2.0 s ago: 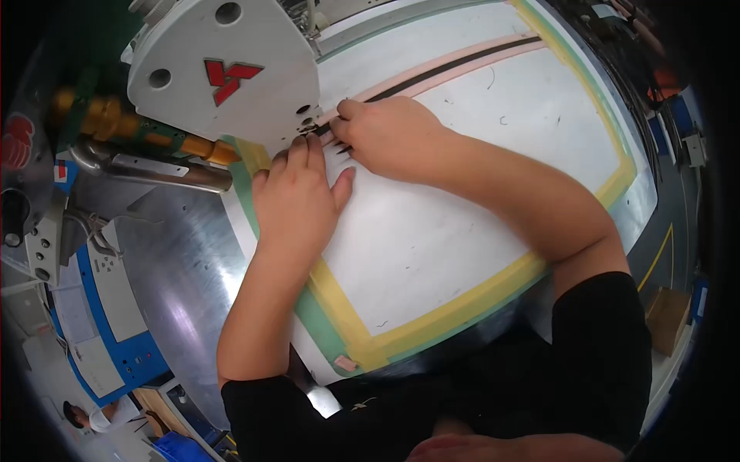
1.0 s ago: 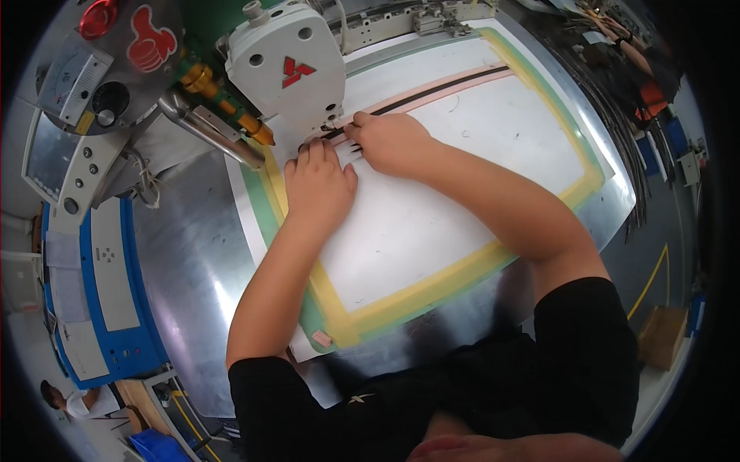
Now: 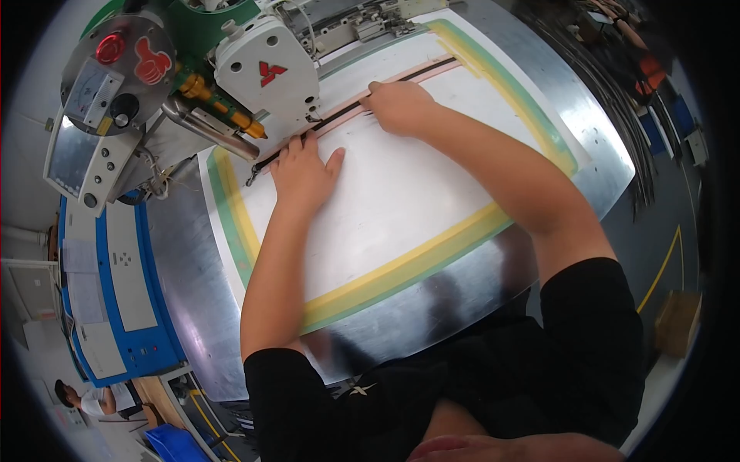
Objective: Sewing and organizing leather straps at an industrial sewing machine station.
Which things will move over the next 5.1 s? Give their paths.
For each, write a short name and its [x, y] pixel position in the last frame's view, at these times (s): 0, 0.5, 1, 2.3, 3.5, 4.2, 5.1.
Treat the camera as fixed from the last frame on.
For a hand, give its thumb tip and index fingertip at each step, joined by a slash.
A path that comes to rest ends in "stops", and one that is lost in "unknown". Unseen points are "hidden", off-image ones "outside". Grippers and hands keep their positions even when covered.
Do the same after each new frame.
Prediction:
black leather strap with metal clasp: [345, 111] [327, 122] [308, 132] [262, 167] [242, 182] [279, 151] [277, 154]
white sewing template with taped edges: [376, 185] [362, 190] [344, 195] [313, 211] [296, 228] [322, 216] [319, 216]
small thread snips on a cord: hidden hidden hidden hidden [336, 141] [380, 104] [366, 99]
left hand: [339, 154]/[308, 134] [339, 153]/[309, 134] [316, 167]/[288, 150] [327, 161]/[295, 142] [323, 169]/[290, 147] [225, 216]/[208, 210] [225, 215]/[207, 209]
right hand: [385, 110]/[380, 109] [364, 123]/[359, 122] [405, 97]/[382, 98] [379, 112]/[365, 112] [350, 137]/[330, 127] [393, 112]/[376, 96] [369, 108]/[366, 97]

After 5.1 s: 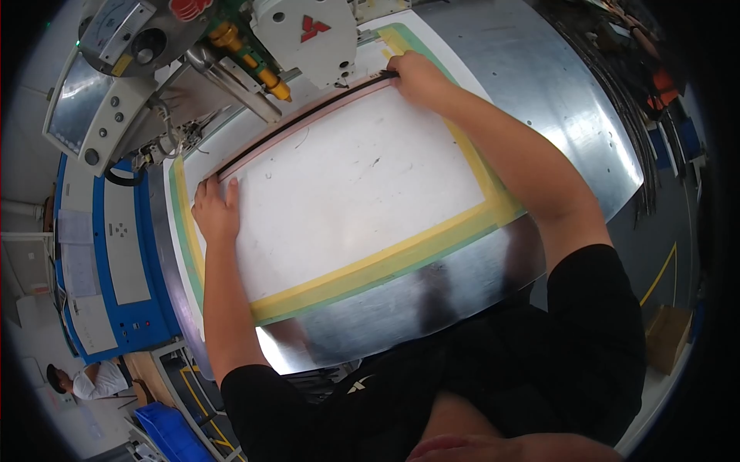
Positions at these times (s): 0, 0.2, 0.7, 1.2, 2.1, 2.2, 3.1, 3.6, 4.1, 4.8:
black leather strap with metal clasp: [295, 120] [296, 120] [288, 123] [323, 104] [431, 57] [434, 57] [434, 56] [436, 54] [434, 56] [430, 56]
white sewing template with taped edges: [333, 187] [334, 186] [329, 187] [357, 173] [440, 145] [445, 143] [445, 149] stops
small thread snips on a cord: [391, 74] [394, 64] [390, 85] [423, 72] [387, 83] [386, 85] [392, 82] [383, 93] [370, 103] [370, 102]
left hand: [233, 181]/[214, 174] [231, 179]/[212, 174] [229, 178]/[208, 176] [259, 161]/[235, 161] [363, 134]/[336, 102] [369, 132]/[342, 100] [358, 120]/[332, 91] stops
right hand: [394, 83]/[391, 72] [399, 76]/[394, 66] [404, 85]/[388, 78] [427, 78]/[421, 68] [404, 81]/[394, 80] [401, 83]/[392, 82] [402, 86]/[396, 78] [390, 94]/[372, 83] [381, 97]/[360, 91] [382, 97]/[359, 89]

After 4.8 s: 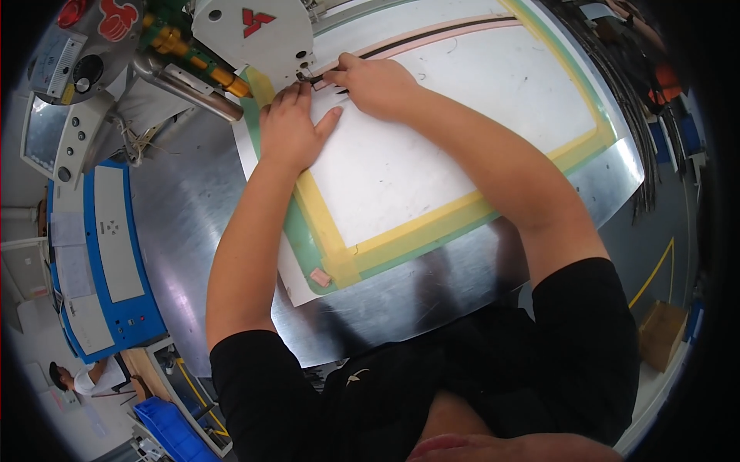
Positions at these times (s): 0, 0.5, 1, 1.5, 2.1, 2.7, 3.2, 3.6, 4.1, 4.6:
black leather strap with metal clasp: [407, 39] [408, 39] [405, 40] [408, 39] [367, 57] [332, 71] [326, 75] [307, 83] [262, 111] [256, 118]
white sewing template with taped edges: [422, 141] [422, 142] [420, 142] [416, 141] [396, 143] [375, 151] [353, 150] [345, 156] [326, 168] [310, 173]
small thread snips on a cord: [342, 91] [340, 93] [340, 89] [341, 84] [368, 68] [344, 84] [358, 74] [370, 67] [344, 82] [367, 67]
left hand: [334, 111]/[303, 82] [334, 112]/[302, 83] [331, 114]/[299, 84] [329, 111]/[308, 85] [333, 111]/[298, 89] [334, 115]/[294, 92] [315, 123]/[273, 106] [333, 115]/[291, 93] [342, 114]/[302, 87] [321, 123]/[283, 99]
right hand: [354, 85]/[331, 77] [353, 86]/[330, 79] [354, 86]/[336, 79] [357, 81]/[346, 77] [386, 68]/[369, 64] [360, 80]/[344, 78] [415, 56]/[390, 50] [389, 67]/[369, 61] [363, 81]/[341, 73] [387, 67]/[361, 63]

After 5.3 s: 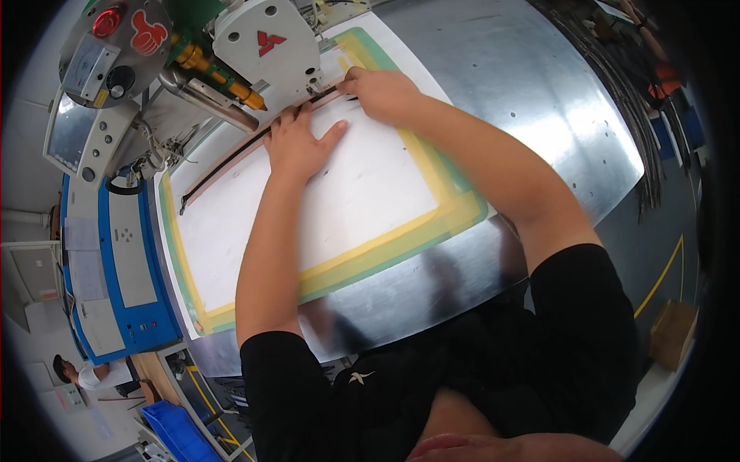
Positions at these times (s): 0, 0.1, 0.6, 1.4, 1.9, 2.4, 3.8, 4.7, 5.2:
black leather strap with metal clasp: [254, 140] [253, 140] [239, 150] [240, 153] [231, 159] [258, 220] [247, 240] [191, 424] [189, 414]
white sewing template with taped edges: [308, 189] [306, 191] [295, 199] [301, 196] [297, 200] [282, 213] [278, 211] [271, 200] [273, 209]
small thread snips on a cord: [353, 98] [353, 96] [345, 107] [343, 107] [342, 110] [349, 108] [426, 111] [433, 112] [435, 110]
left hand: [343, 127]/[306, 103] [346, 127]/[309, 103] [339, 131]/[307, 106] [180, 201]/[172, 203] [156, 213]/[159, 240] [201, 317]/[210, 334] [250, 245]/[233, 240] [164, 422]/[165, 418] [192, 402]/[189, 402]
right hand: [370, 93]/[347, 89] [369, 94]/[346, 89] [360, 108]/[348, 104] [359, 109]/[349, 103] [355, 113]/[348, 105] [356, 119]/[349, 104] [426, 114]/[426, 111] [430, 114]/[427, 106] [429, 111]/[429, 105]

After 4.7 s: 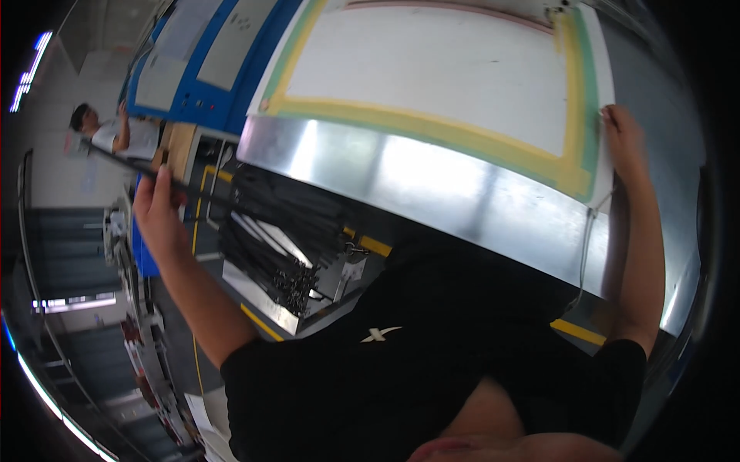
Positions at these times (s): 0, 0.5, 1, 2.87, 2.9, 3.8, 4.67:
white sewing template with taped edges: [434, 60] [425, 70] [432, 74] [450, 83] [449, 82] [442, 64] [582, 130]
bunch of black leather straps with clasps: hidden hidden hidden [269, 252] [266, 250] [170, 158] [553, 145]
left hand: [159, 170]/[163, 168] [199, 179]/[197, 178] [286, 228]/[279, 227] [272, 244]/[273, 245] [266, 239]/[268, 243] [166, 143]/[193, 158] [428, 158]/[401, 140]
right hand: [606, 114]/[606, 108] [606, 112]/[606, 109] [609, 114]/[610, 111] [619, 116]/[619, 109] [618, 116]/[618, 109] [608, 114]/[604, 106] [657, 170]/[663, 171]

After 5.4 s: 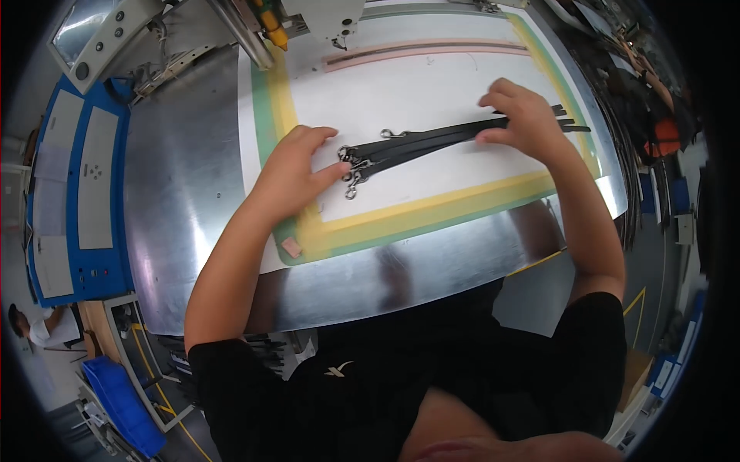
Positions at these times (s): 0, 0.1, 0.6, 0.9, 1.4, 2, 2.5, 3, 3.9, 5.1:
small thread snips on a cord: hidden hidden hidden [405, 79] [391, 68] [381, 70] [378, 72] hidden hidden [383, 73]
black leather strap with metal clasp: hidden hidden [457, 99] [446, 75] [424, 50] [425, 48] [431, 53] [445, 54] [435, 57] [433, 46]
left hand: [338, 169]/[333, 143] [366, 166]/[363, 140] [382, 120]/[376, 108] [368, 88]/[347, 56] [339, 80]/[345, 66] [328, 79]/[342, 66] [328, 80]/[343, 64] [327, 85]/[342, 65] [326, 88]/[340, 65] [353, 87]/[347, 61]
right hand: [490, 137]/[495, 107] [448, 147]/[448, 123] [422, 107]/[422, 98] [406, 78]/[396, 73] [398, 63]/[373, 62] [386, 63]/[364, 66] [384, 63]/[363, 66] [363, 65]/[377, 51] [531, 62]/[554, 61] [383, 75]/[376, 71]

